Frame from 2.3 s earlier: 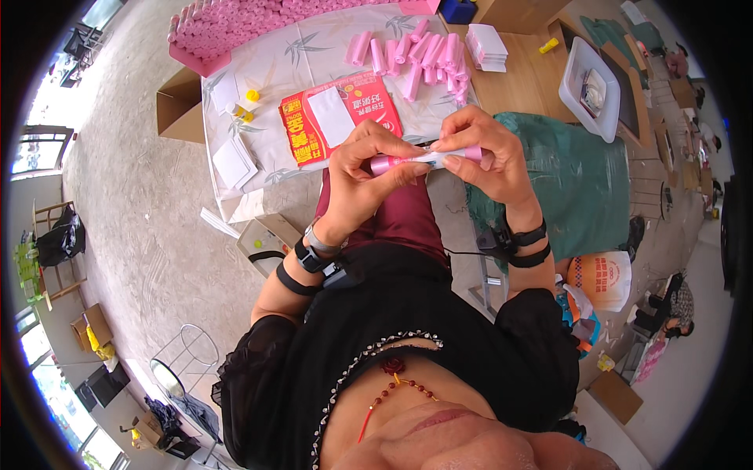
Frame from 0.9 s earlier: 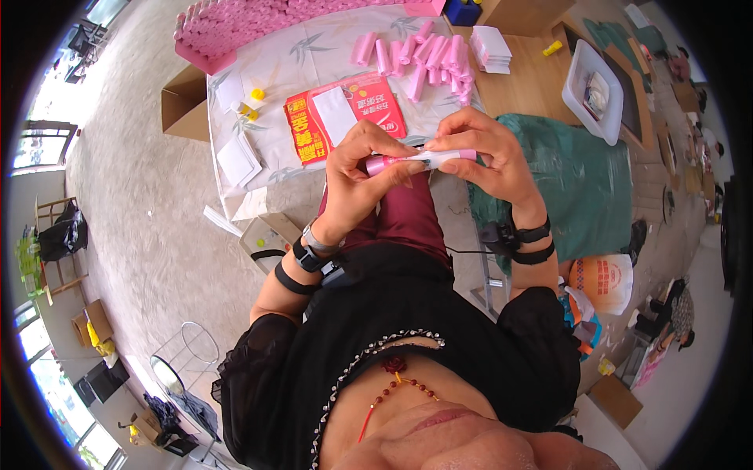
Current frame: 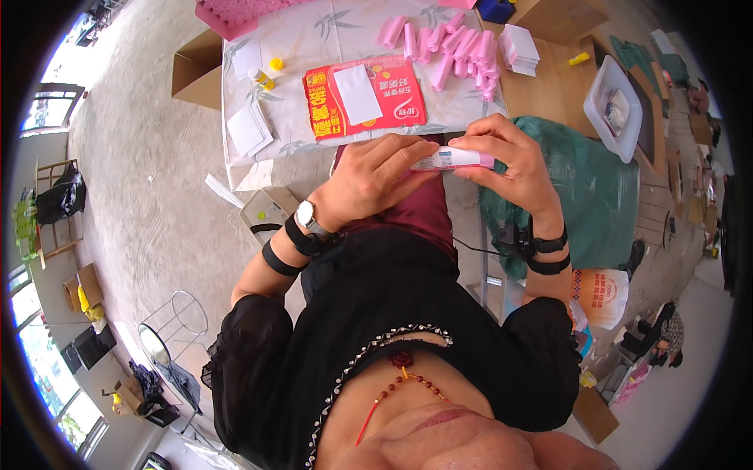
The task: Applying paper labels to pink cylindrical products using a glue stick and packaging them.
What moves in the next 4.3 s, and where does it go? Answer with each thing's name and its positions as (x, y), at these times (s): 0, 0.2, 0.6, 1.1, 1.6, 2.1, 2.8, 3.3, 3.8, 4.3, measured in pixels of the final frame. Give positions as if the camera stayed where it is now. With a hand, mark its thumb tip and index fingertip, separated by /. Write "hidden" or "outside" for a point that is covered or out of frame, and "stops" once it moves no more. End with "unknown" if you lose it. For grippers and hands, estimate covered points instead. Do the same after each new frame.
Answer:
pink roll with printed label: (440, 159) (442, 159) (439, 155) (433, 152) (420, 146) (408, 124) outside outside hidden hidden
left hand: (425, 176)/(433, 146) (423, 177)/(431, 146) (417, 176)/(410, 144) (411, 173)/(398, 147) (408, 164)/(396, 142) (395, 154)/(387, 118) (315, 110)/(300, 105) (322, 122)/(311, 113) (320, 125)/(314, 116) (336, 130)/(330, 118)
right hand: (461, 175)/(456, 144) (459, 176)/(462, 144) (452, 175)/(473, 149) (445, 168)/(475, 134) (436, 158)/(429, 132) (435, 137)/(430, 108) outside outside (425, 3)/(427, 3) (410, 52)/(422, 54)

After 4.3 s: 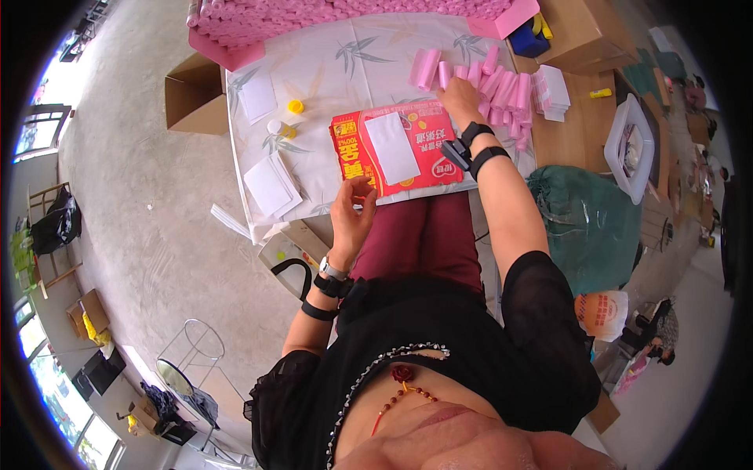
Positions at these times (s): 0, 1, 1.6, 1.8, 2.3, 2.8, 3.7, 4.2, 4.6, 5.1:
pink roll: (445, 78) (475, 160) (475, 205) (469, 201) (445, 186) (438, 180) (401, 170) (393, 152) stops
left hand: (375, 193)/(368, 180) (455, 194)/(441, 169) (429, 211)/(433, 198) (432, 215)/(432, 197) (419, 204)/(414, 186) (400, 194)/(419, 192) (387, 169)/(388, 162) (383, 162)/(381, 153) (381, 168)/(385, 160) (389, 175)/(388, 158)
right hand: (439, 88)/(451, 89) (471, 167)/(456, 151) (475, 204)/(470, 183) (471, 196)/(465, 176) (452, 180)/(442, 167) (448, 187)/(419, 171) (420, 171)/(412, 160) (409, 154)/(404, 141) stops

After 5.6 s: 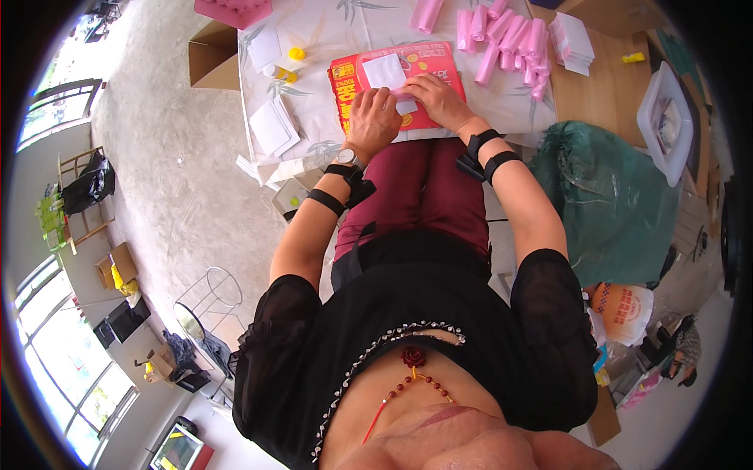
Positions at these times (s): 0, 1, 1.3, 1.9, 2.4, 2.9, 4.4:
left hand: (394, 109)/(395, 98) (386, 97)/(375, 91) (387, 98)/(376, 93) (387, 97)/(376, 93) (388, 96)/(377, 93) (389, 95)/(379, 92) (388, 98)/(395, 85)
right hand: (417, 96)/(404, 89) (417, 93)/(405, 77) (417, 92)/(404, 74) (418, 90)/(402, 74) (417, 94)/(400, 72) (415, 94)/(401, 76) (419, 90)/(409, 76)

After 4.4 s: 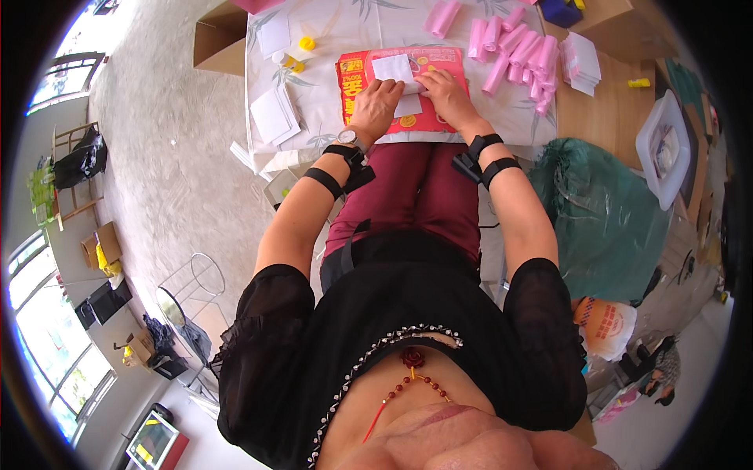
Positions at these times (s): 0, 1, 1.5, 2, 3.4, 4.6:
pink roll: (407, 89) (425, 89) (441, 81) (494, 104) (500, 114) (510, 115)
white paper label: (397, 79) (353, 34) (447, 59) (496, 89) (502, 98) (514, 98)
left hand: (394, 97)/(403, 85) (346, 49)/(345, 38) (439, 110)/(450, 73) (485, 143)/(520, 111) (487, 140)/(527, 119) (508, 146)/(541, 123)
right hand: (425, 93)/(417, 78) (404, 100)/(406, 82) (450, 98)/(459, 65) (487, 118)/(501, 88) (501, 123)/(515, 98) (507, 117)/(517, 93)

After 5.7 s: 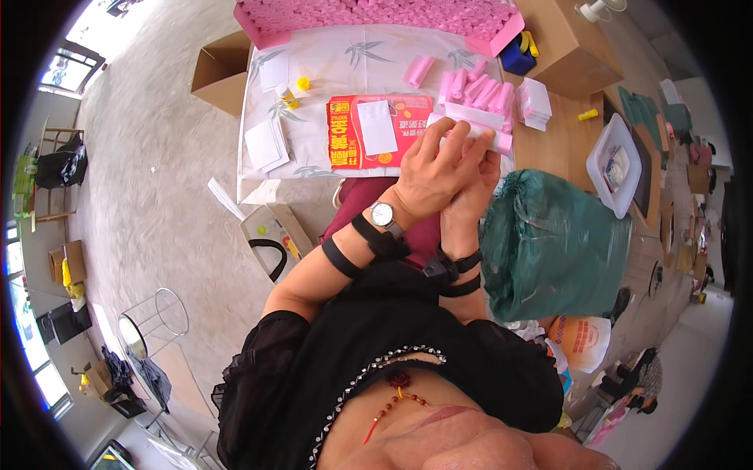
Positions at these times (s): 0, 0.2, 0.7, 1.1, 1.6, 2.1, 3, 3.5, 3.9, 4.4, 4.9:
pink roll: (471, 133) (469, 133) (476, 135) (487, 140) (486, 138) (488, 144) (492, 145) (497, 138) (502, 129) (500, 121) (503, 112)
white paper label: (474, 121) (473, 122) (478, 122) (489, 126) (488, 123) (489, 132) (497, 135) (504, 130) (509, 121) (505, 112) (507, 103)
left hand: (471, 162)/(495, 132) (465, 163)/(492, 134) (470, 160)/(497, 137) (477, 162)/(510, 140) (478, 164)/(509, 138) (465, 155)/(513, 143) (463, 153)/(515, 143) (471, 142)/(513, 133) (480, 133)/(517, 122) (482, 125)/(513, 116) (486, 113)/(515, 107)
right hand: (467, 145)/(476, 130) (466, 142)/(475, 126) (471, 145)/(483, 126) (486, 151)/(501, 125) (483, 151)/(502, 125) (483, 156)/(498, 130) (489, 154)/(502, 129) (487, 143)/(499, 124) (493, 133)/(506, 114) (495, 122)/(503, 107) (497, 114)/(502, 98)

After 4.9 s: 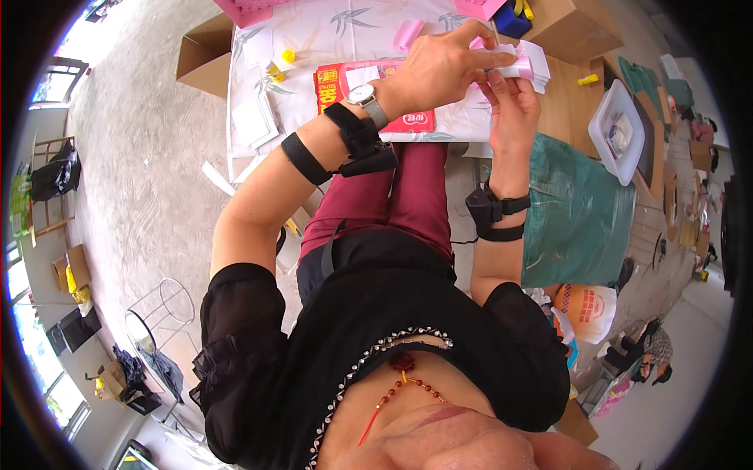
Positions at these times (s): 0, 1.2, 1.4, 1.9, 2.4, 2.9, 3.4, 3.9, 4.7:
pink roll: (499, 70) (498, 74) (496, 76) (491, 78) (481, 105) (473, 125) (458, 136) (456, 145) (455, 150)
white paper label: (502, 61) (502, 69) (500, 72) (494, 73) (485, 101) (479, 122) (462, 134) (460, 143) (459, 147)
left hand: (480, 72)/(511, 65) (485, 76)/(514, 61) (480, 79)/(511, 66) (468, 82)/(505, 54) (475, 117)/(473, 88) (466, 140)/(464, 122) (451, 150)/(448, 133) (446, 159)/(443, 139) (444, 159)/(447, 139)
right hand: (492, 73)/(496, 57) (489, 77)/(491, 57) (489, 80)/(488, 62) (484, 86)/(484, 59) (483, 114)/(485, 91) (477, 137)/(479, 113) (473, 150)/(473, 126) (470, 162)/(473, 135) (471, 166)/(471, 135)

